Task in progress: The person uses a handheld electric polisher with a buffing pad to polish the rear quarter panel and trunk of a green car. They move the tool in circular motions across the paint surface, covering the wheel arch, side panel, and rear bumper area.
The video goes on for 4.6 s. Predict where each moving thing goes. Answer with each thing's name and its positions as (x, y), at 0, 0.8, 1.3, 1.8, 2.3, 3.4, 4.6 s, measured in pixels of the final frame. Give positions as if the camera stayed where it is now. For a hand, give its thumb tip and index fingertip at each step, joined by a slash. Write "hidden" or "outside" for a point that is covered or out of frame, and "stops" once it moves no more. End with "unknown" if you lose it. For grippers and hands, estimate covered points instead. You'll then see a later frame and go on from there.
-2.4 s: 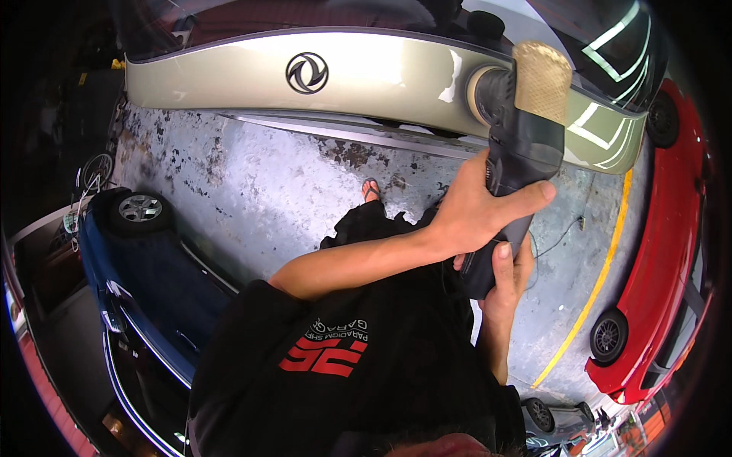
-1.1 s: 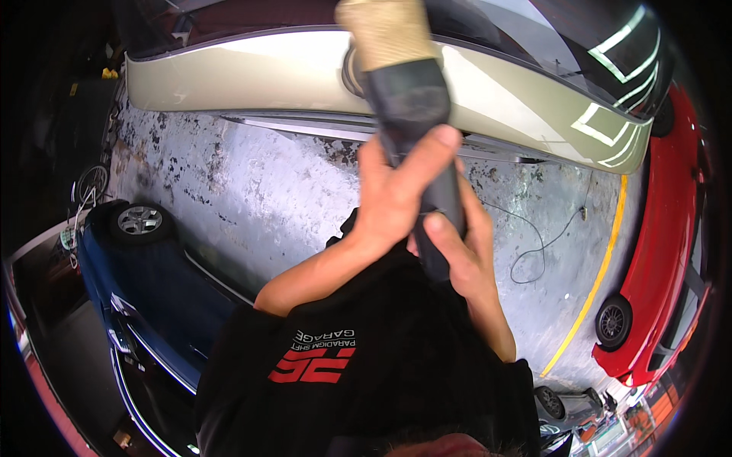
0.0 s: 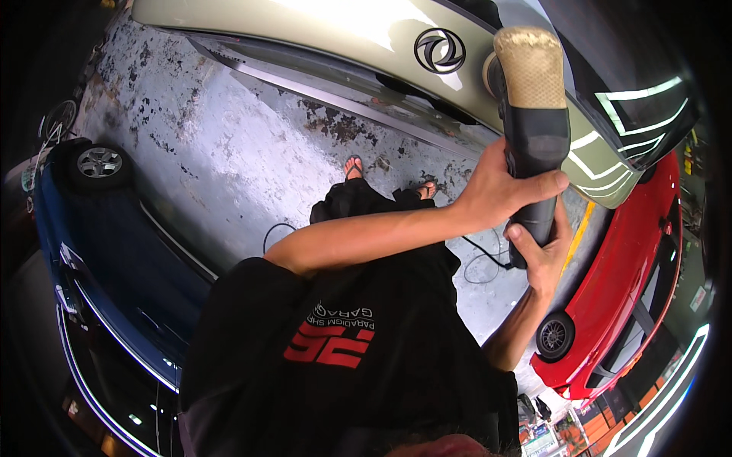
black electric polisher with tan taped head: (535, 139) (521, 175) (475, 176) (563, 218) (498, 184) (560, 180) (597, 220)
left hand: (563, 180)/(552, 159) (533, 220)/(524, 191) (514, 219)/(503, 185) (562, 254)/(554, 219) (523, 226)/(515, 193) (575, 216)/(562, 195) (606, 252)/(597, 228)
right hand: (507, 225)/(532, 176) (474, 242)/(499, 201) (463, 248)/(491, 202) (516, 251)/(517, 230) (472, 248)/(494, 207) (533, 247)/(541, 208) (580, 269)/(574, 234)

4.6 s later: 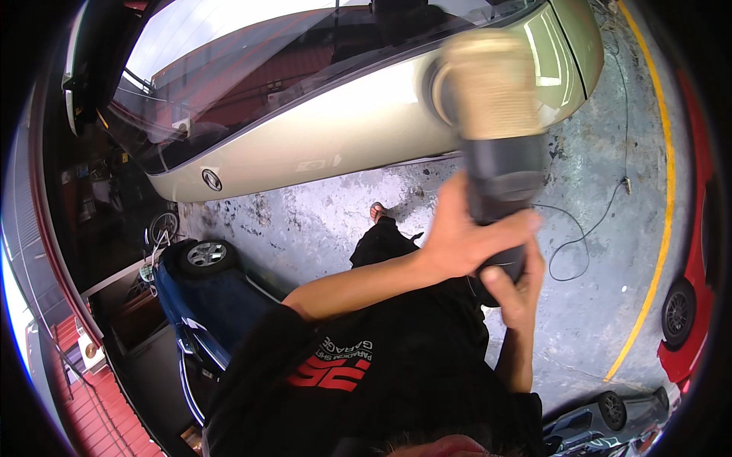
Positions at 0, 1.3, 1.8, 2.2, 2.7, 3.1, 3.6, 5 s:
black electric polisher with tan taped head: (503, 169) (242, 200) (328, 192) (240, 199) (298, 187) (497, 153) (616, 125) (335, 210)
left hand: (529, 223)/(514, 183) (240, 215)/(267, 194) (322, 241)/(338, 209) (236, 220)/(264, 195) (307, 218)/(323, 204) (529, 205)/(510, 194) (648, 143)/(624, 149) (355, 229)/(376, 187)
right hand: (482, 272)/(496, 210) (267, 263)/(286, 212) (315, 281)/(351, 239) (258, 268)/(280, 216) (316, 272)/(342, 213) (482, 265)/(491, 211) (622, 191)/(593, 178) (386, 276)/(399, 208)

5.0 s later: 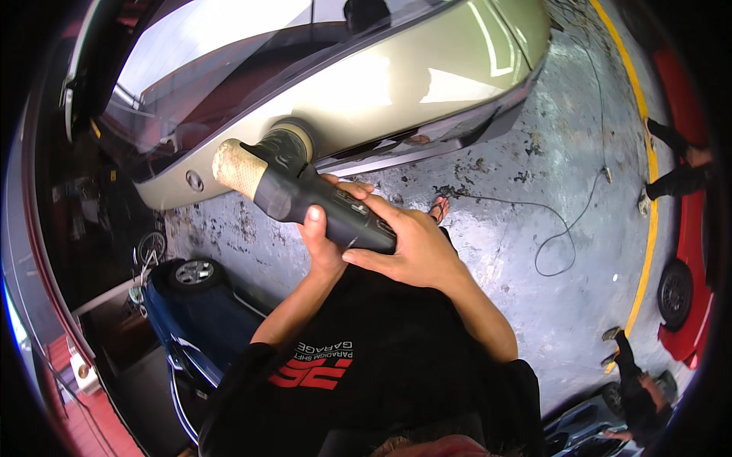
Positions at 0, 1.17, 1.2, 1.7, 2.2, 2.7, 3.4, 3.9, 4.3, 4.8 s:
black electric polisher with tan taped head: (300, 197) (445, 158) (469, 151) (502, 148) (341, 169) (481, 149) (254, 200) (406, 178) (336, 190) (228, 208)
left hand: (316, 209)/(337, 176) (486, 190)/(472, 158) (507, 185)/(492, 156) (509, 192)/(493, 149) (367, 215)/(344, 171) (461, 186)/(448, 142) (275, 228)/(266, 202) (387, 218)/(373, 177) (325, 228)/(311, 181) (235, 236)/(230, 209)
right hand: (352, 256)/(360, 194) (456, 236)/(476, 184) (469, 228)/(487, 179) (453, 191)/(461, 170) (321, 212)/(334, 172) (391, 177)/(412, 147) (259, 224)/(261, 200) (336, 194)/(351, 169) (294, 203)/(307, 180) (226, 229)/(230, 209)

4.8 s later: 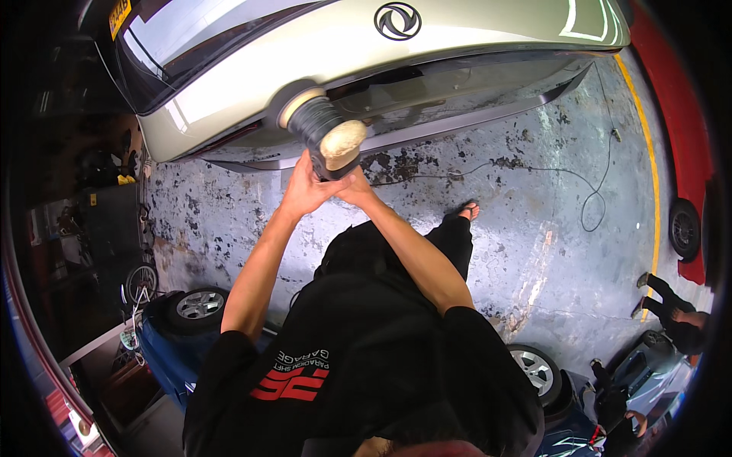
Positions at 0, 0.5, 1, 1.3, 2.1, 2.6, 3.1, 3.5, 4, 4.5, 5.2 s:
black electric polisher with tan taped head: (329, 143) (540, 88) (530, 87) (493, 111) (366, 114) (340, 63) (365, 42) (377, 47) (303, 116) (511, 36) (246, 106)
left hand: (356, 178)/(336, 142) (560, 130)/(540, 95) (556, 122)/(539, 100) (516, 146)/(505, 118) (398, 131)/(399, 118) (369, 90)/(367, 80) (387, 71)/(382, 56) (393, 75)/(379, 55) (342, 109)/(350, 105) (548, 46)/(540, 63) (263, 97)/(288, 96)
right hand: (315, 183)/(318, 155) (497, 144)/(511, 127) (499, 157)/(506, 153) (460, 177)/(473, 168) (364, 193)/(390, 137) (308, 148)/(347, 89) (300, 110)/(355, 59) (303, 117)/(332, 79) (357, 192)/(376, 150) (497, 124)/(499, 107) (291, 187)/(315, 138)

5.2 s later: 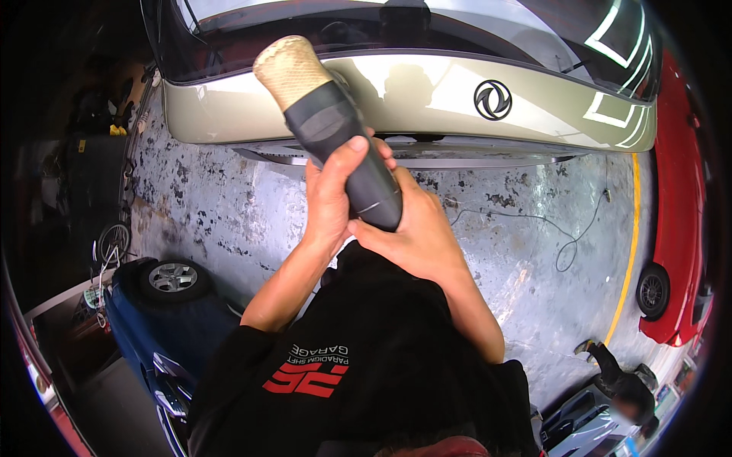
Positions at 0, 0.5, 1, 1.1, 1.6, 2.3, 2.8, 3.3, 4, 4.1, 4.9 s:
black electric polisher with tan taped head: (329, 128) (419, 125) (258, 152) (321, 136) (409, 137) (179, 152) (357, 147) (233, 141) (288, 142) (264, 142) (260, 140)
left hand: (367, 137)/(378, 135) (434, 151)/(434, 151) (272, 160)/(303, 143) (338, 156)/(359, 143) (413, 170)/(418, 157) (175, 165)/(211, 147) (339, 183)/(363, 168) (219, 168)/(245, 163) (271, 176)/(300, 165) (247, 171)/(276, 164) (246, 171)/(268, 168)
right hand: (360, 227)/(383, 177) (381, 209)/(401, 182) (297, 232)/(321, 172) (341, 226)/(368, 174) (384, 222)/(394, 192) (197, 210)/(223, 176) (330, 228)/(341, 211) (207, 209)/(243, 184) (256, 212)/(280, 197) (236, 211)/(266, 189) (228, 211)/(266, 186)

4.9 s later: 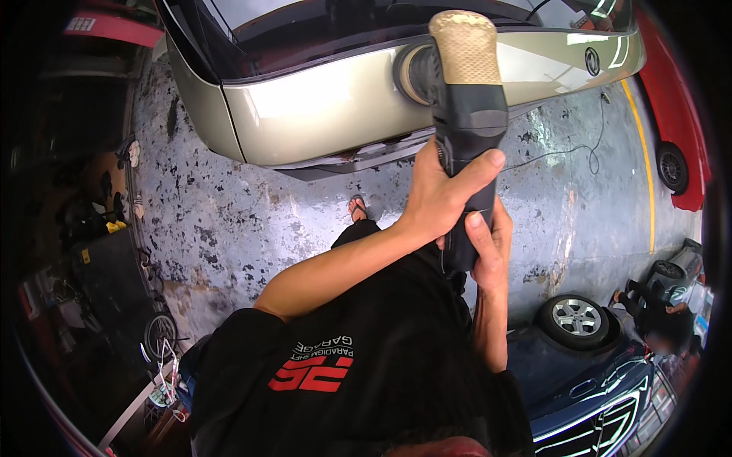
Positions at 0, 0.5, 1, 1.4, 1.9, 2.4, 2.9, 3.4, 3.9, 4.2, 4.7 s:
black electric polisher with tan taped head: (469, 123) (408, 138) (402, 141) (424, 134) (465, 130) (321, 176) (366, 177) (391, 167) (401, 163) (404, 159) (396, 157)
left hand: (499, 157)/(485, 154) (443, 165)/(444, 148) (443, 163)/(449, 146) (466, 161)/(467, 167) (489, 159)/(482, 165) (343, 199)/(363, 167) (405, 205)/(404, 164) (430, 191)/(425, 153) (439, 189)/(433, 148) (442, 187)/(435, 145) (439, 183)/(430, 143)
right hand: (469, 215)/(458, 179) (440, 226)/(438, 186) (438, 229)/(441, 182) (449, 227)/(451, 180) (455, 219)/(451, 181) (435, 109)/(438, 82) (441, 81)/(424, 54) (446, 61)/(420, 50) stops

